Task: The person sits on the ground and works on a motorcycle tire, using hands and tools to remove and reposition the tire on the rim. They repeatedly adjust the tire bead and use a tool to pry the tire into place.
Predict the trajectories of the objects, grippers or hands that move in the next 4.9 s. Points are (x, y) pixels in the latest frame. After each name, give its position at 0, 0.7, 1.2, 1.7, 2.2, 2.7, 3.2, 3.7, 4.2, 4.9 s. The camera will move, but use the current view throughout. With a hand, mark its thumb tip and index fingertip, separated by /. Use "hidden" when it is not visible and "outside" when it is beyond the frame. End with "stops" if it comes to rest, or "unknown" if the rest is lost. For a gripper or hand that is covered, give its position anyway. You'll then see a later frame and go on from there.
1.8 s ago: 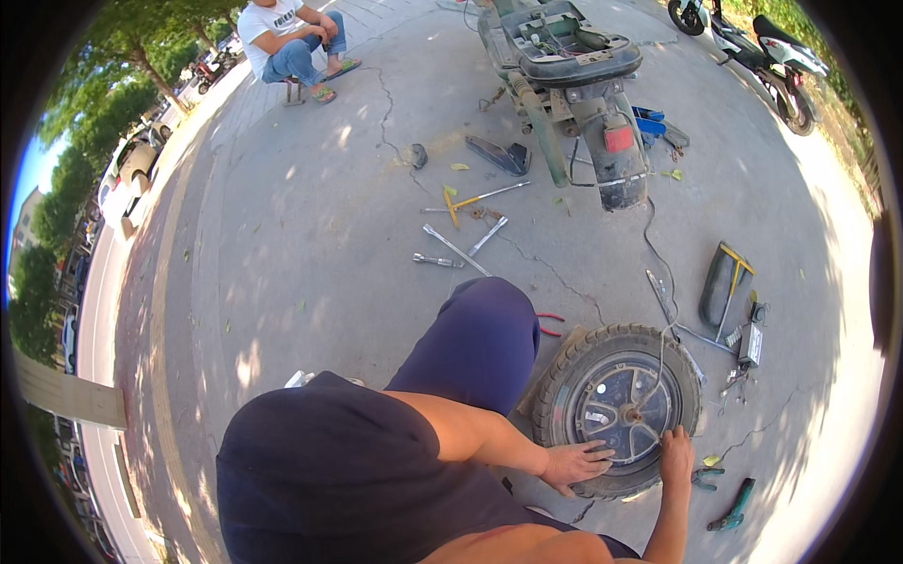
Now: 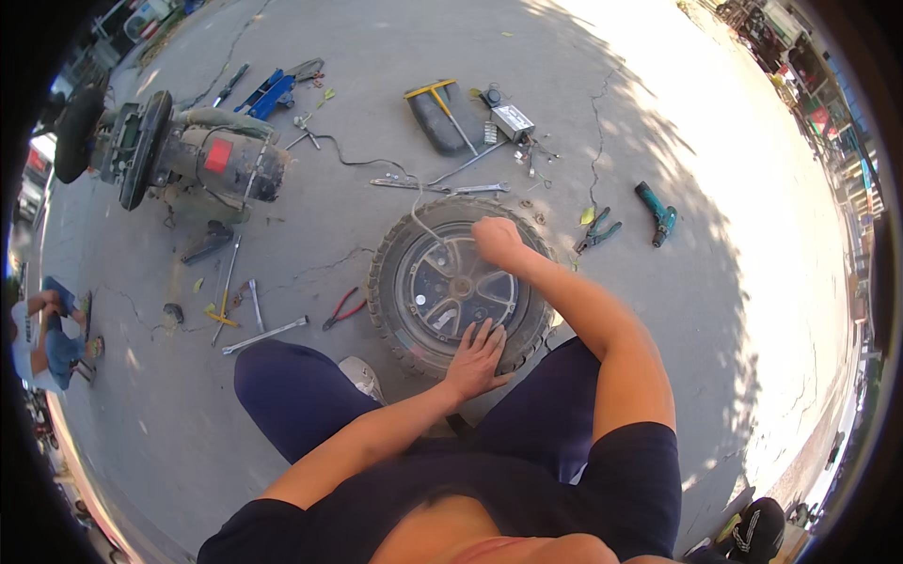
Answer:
right hand: (478, 244)/(477, 243) (494, 236)/(499, 234) (492, 237)/(498, 236) (492, 234)/(498, 234) (496, 235)/(497, 235) (516, 246)/(505, 229) (514, 247)/(512, 210) (515, 248)/(513, 212) (524, 162)/(523, 138) (623, 229)/(630, 209)

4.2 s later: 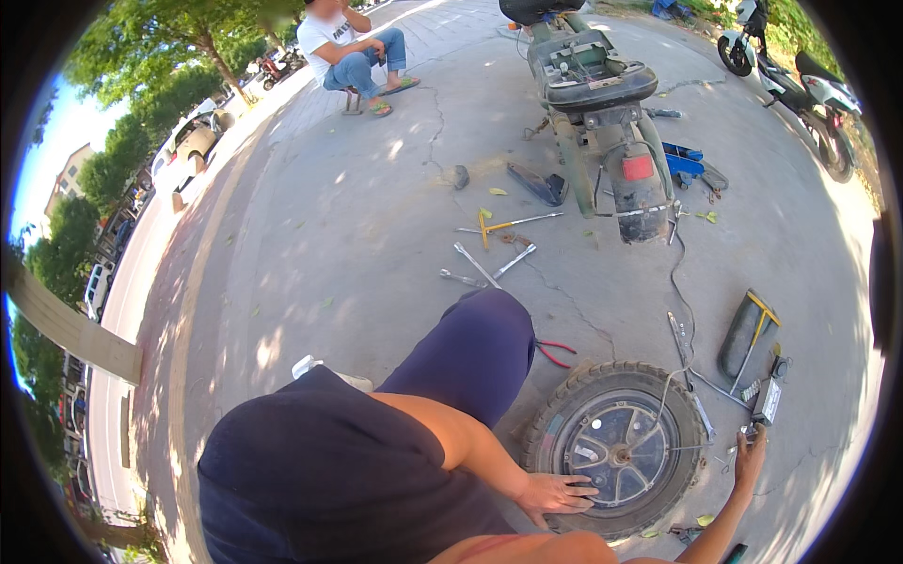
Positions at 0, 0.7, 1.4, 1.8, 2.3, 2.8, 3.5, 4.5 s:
right hand: (742, 436)/(761, 420) (704, 552)/(724, 547) (706, 547)/(723, 542) (706, 546)/(722, 541) (706, 548)/(720, 544) (704, 553)/(717, 548) (706, 561)/(716, 558) (689, 461)/(692, 458)

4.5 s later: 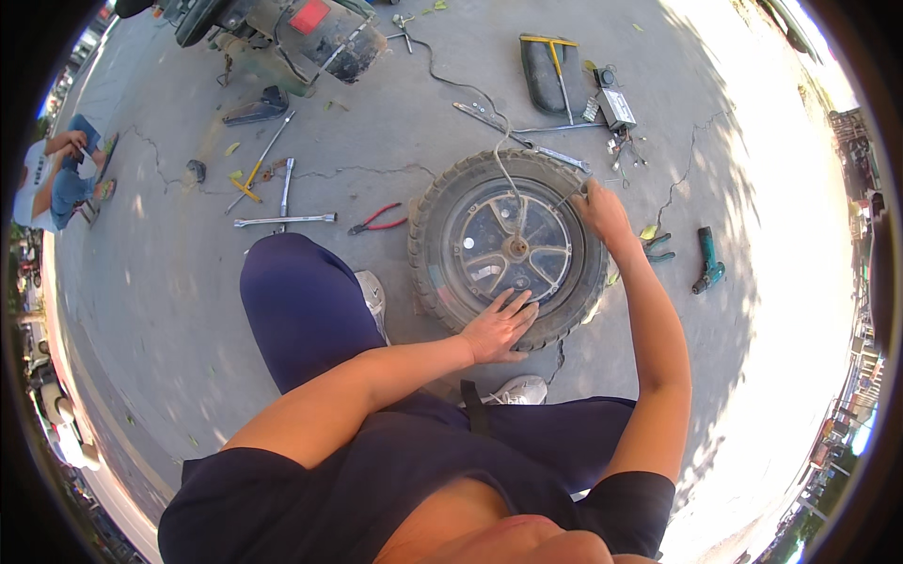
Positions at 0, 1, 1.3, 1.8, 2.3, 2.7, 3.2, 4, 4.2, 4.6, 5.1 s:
thin metal rod tool: (569, 199) (553, 203) (557, 198) (563, 190) (569, 183) (572, 182) (559, 172) (540, 178) (543, 177) (540, 177) (525, 177)
left hand: (524, 357)/(533, 314) (525, 357)/(536, 314) (525, 357)/(536, 314) (528, 355)/(539, 311) (532, 354)/(546, 310) (534, 353)/(547, 309) (529, 356)/(542, 311) (524, 358)/(535, 314) (525, 357)/(537, 313) (529, 350)/(536, 312) (499, 203)/(499, 196)
right hand: (585, 203)/(586, 198) (559, 202)/(559, 196) (564, 201)/(561, 197) (561, 199)/(560, 196) (564, 179)/(570, 186) (571, 177)/(575, 182) (559, 168)/(556, 171) (533, 168)/(534, 182) (537, 169)/(537, 183) (535, 169)/(534, 181) (531, 167)/(528, 179)

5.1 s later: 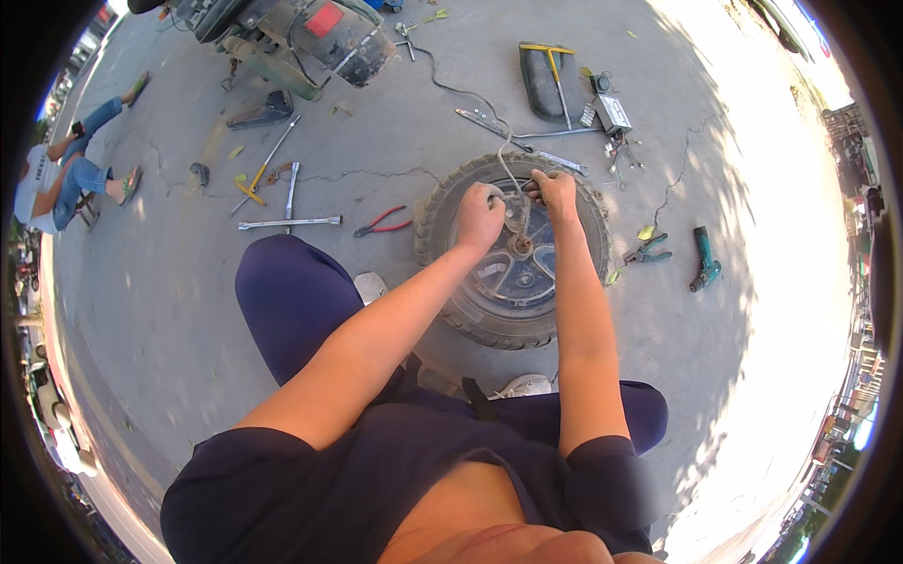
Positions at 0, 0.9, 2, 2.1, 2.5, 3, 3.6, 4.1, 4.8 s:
left hand: (504, 204)/(504, 197) (515, 192)/(490, 155) (516, 195)/(491, 153) (517, 196)/(492, 153) (512, 183)/(502, 153) (519, 169)/(528, 164) (504, 188)/(539, 159) (512, 183)/(525, 163) (511, 168)/(518, 157)
right hand: (533, 170)/(531, 182) (529, 167)/(527, 178) (523, 154)/(534, 162) (523, 151)/(533, 156) (528, 156)/(536, 158) (525, 167)/(529, 162) (539, 169)/(545, 155) stops

